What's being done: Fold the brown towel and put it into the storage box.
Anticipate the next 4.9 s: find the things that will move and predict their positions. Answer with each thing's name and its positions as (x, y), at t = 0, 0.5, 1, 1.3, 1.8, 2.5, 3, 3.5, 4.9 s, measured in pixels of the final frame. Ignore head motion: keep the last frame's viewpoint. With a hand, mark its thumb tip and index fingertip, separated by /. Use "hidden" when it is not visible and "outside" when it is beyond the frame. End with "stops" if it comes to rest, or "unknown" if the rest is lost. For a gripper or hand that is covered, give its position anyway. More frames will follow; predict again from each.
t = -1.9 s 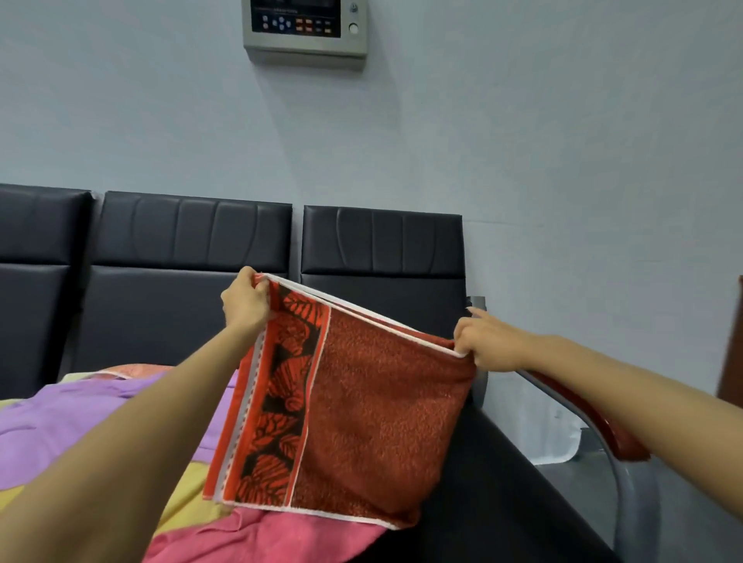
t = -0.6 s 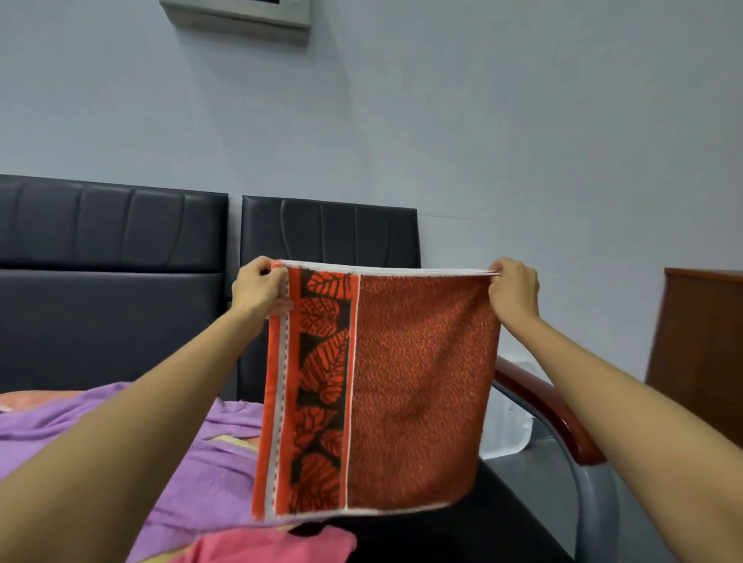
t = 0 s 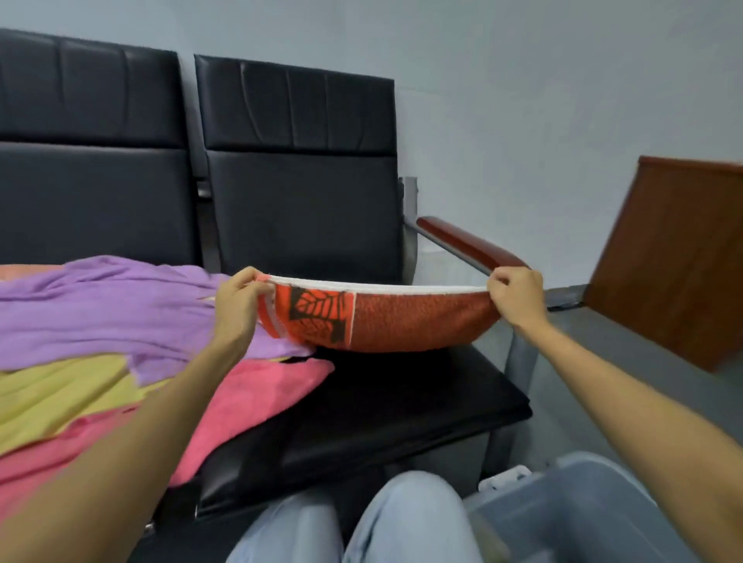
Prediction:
brown towel with orange leaf border: (377, 317) (381, 374) (386, 370) (377, 368) (308, 393) (311, 400) (312, 403) (314, 401) (313, 393)
left hand: (274, 289)/(270, 292) (294, 309)/(296, 307) (319, 327)/(304, 320) (315, 326)/(312, 315) (224, 355)/(220, 349) (360, 348)/(363, 339) (373, 354)/(364, 346) (380, 329)/(374, 329) (240, 367)/(232, 347)
right hand: (497, 280)/(496, 297) (476, 329)/(468, 339) (466, 340)/(467, 324) (450, 341)/(462, 346) (389, 353)/(395, 348) (392, 367)/(389, 361) (394, 364)/(393, 345) (391, 350)/(398, 349) (398, 344)/(399, 339)

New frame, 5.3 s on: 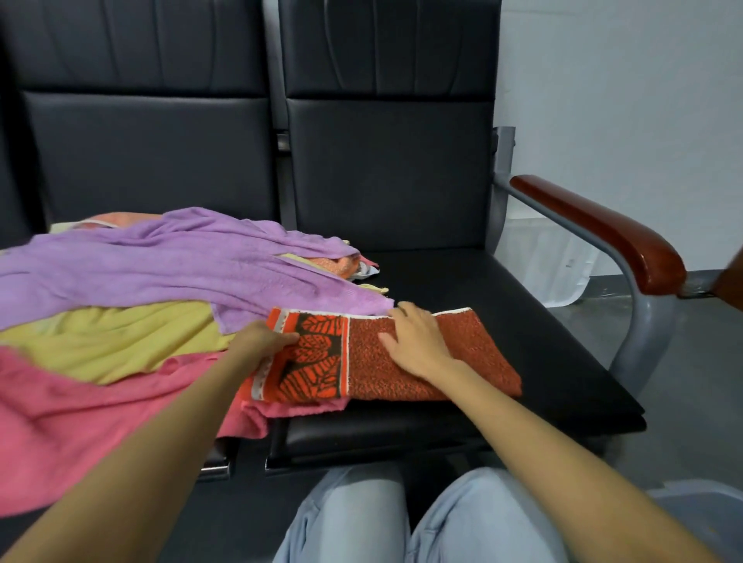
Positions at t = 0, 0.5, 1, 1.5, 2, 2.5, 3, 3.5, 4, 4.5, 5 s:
brown towel with orange leaf border: (374, 358) (403, 356) (436, 364) (445, 366) (444, 365) (626, 449) outside outside outside outside outside
left hand: (295, 333)/(279, 343) (297, 300)/(292, 303) (427, 308)/(433, 314) (437, 328)/(435, 312) (403, 335)/(388, 319) (567, 378)/(574, 357) outside outside outside outside outside
right hand: (382, 328)/(389, 306) (347, 340)/(352, 326) (491, 310)/(461, 338) (482, 361)/(477, 351) (483, 318)/(488, 330) (704, 461)/(674, 440) outside outside outside outside outside

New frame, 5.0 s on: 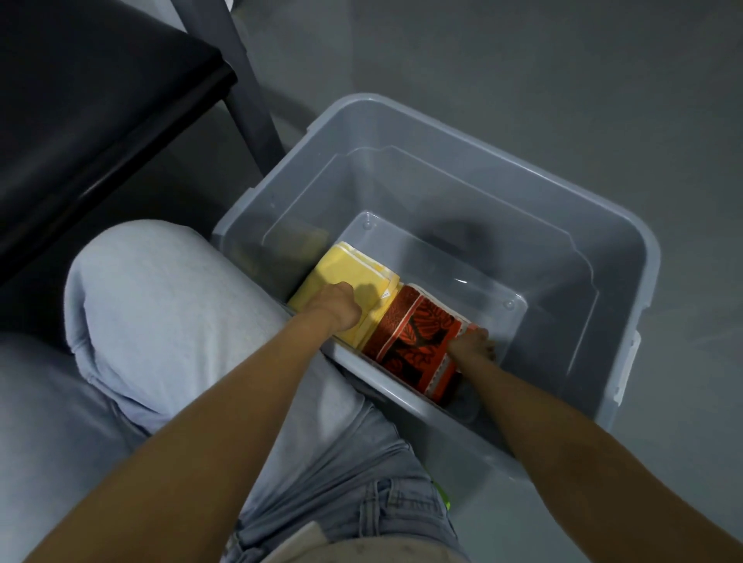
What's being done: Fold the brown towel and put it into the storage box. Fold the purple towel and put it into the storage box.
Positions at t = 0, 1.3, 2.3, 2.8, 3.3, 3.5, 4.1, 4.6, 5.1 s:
left hand: (348, 302)/(345, 297) outside outside outside outside outside outside outside outside
right hand: (452, 339)/(476, 337) outside outside outside outside outside outside outside outside

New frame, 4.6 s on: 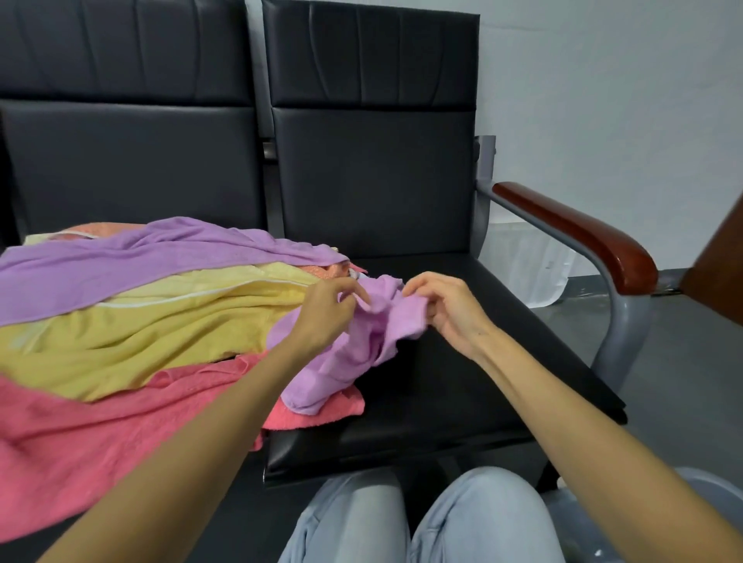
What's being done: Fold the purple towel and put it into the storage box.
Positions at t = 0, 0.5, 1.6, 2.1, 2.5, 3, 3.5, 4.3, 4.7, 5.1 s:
purple towel: (354, 339) (350, 343) (300, 302) (312, 242) (373, 191) (379, 247) (400, 170) (418, 347) (408, 331) (403, 332)
left hand: (344, 298)/(362, 301) (344, 307)/(333, 329) (221, 181)/(229, 189) (163, 116)/(180, 130) (178, 45)/(211, 69) (235, 96)/(248, 121) (275, 98)/(295, 88) (316, 289)/(318, 308) (331, 271)/(322, 279) (333, 293)/(314, 295)
right hand: (418, 297)/(403, 292) (358, 313)/(381, 334) (393, 366)/(396, 351) (463, 166)/(458, 146) (544, 76)/(542, 39) (564, 114)/(555, 108) (544, 134)/(555, 85) (535, 328)/(534, 336) (487, 291)/(490, 281) (474, 304)/(479, 294)

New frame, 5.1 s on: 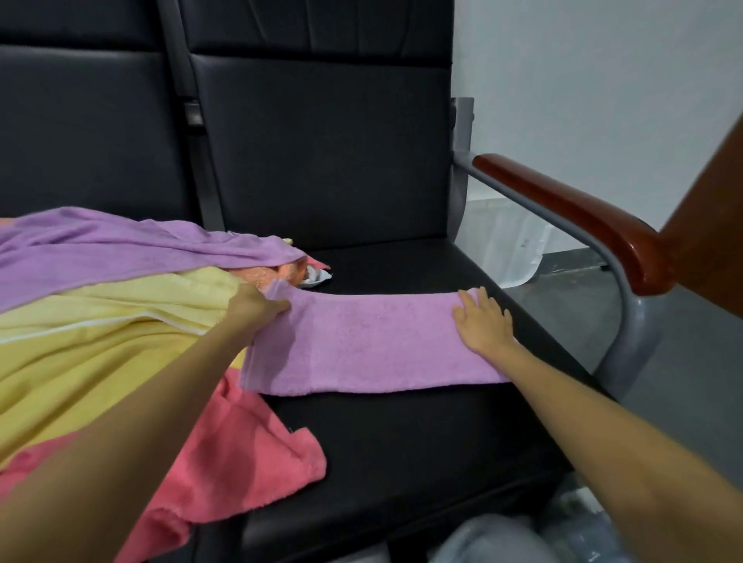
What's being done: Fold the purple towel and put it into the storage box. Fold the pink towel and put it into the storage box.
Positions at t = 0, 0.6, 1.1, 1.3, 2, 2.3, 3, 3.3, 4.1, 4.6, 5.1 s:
purple towel: (377, 344) (387, 367) (366, 413) (426, 412) (427, 402) (425, 402) outside outside outside outside outside
left hand: (287, 301)/(262, 303) (280, 323)/(256, 329) (358, 240)/(356, 256) (428, 306)/(431, 328) (382, 351)/(378, 322) (343, 354)/(326, 332) (652, 416)/(676, 423) outside outside outside (621, 437)/(625, 423)
right hand: (459, 304)/(463, 289) (439, 327)/(441, 296) (376, 316)/(344, 326) (479, 308)/(432, 342) (441, 357)/(464, 349) (450, 361)/(488, 339) outside outside outside outside (667, 506)/(637, 479)

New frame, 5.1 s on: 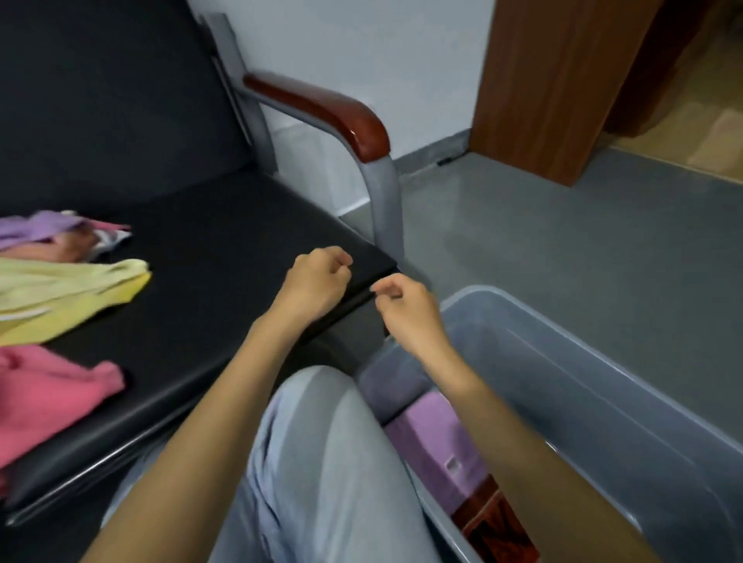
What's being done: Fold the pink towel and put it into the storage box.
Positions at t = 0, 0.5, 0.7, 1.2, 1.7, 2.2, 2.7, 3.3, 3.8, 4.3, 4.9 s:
pink towel: (46, 395) (46, 395) outside outside outside (105, 302) (142, 326) (145, 337) (137, 339) (129, 328) (118, 337)
left hand: (340, 264)/(353, 256) outside outside outside (71, 313)/(21, 326) (32, 216)/(43, 228) (72, 321)/(59, 336) (43, 279)/(56, 300) (69, 313)/(73, 314) (5, 252)/(65, 233) (67, 288)/(67, 283)
right hand: (382, 298)/(368, 290) (77, 347)/(58, 348) outside (102, 302)/(103, 277) (183, 237)/(172, 250) (164, 200)/(140, 201) (191, 288)/(219, 246) (255, 263)/(262, 243) (193, 209)/(224, 237) (164, 204)/(164, 208) (134, 255)/(92, 254)

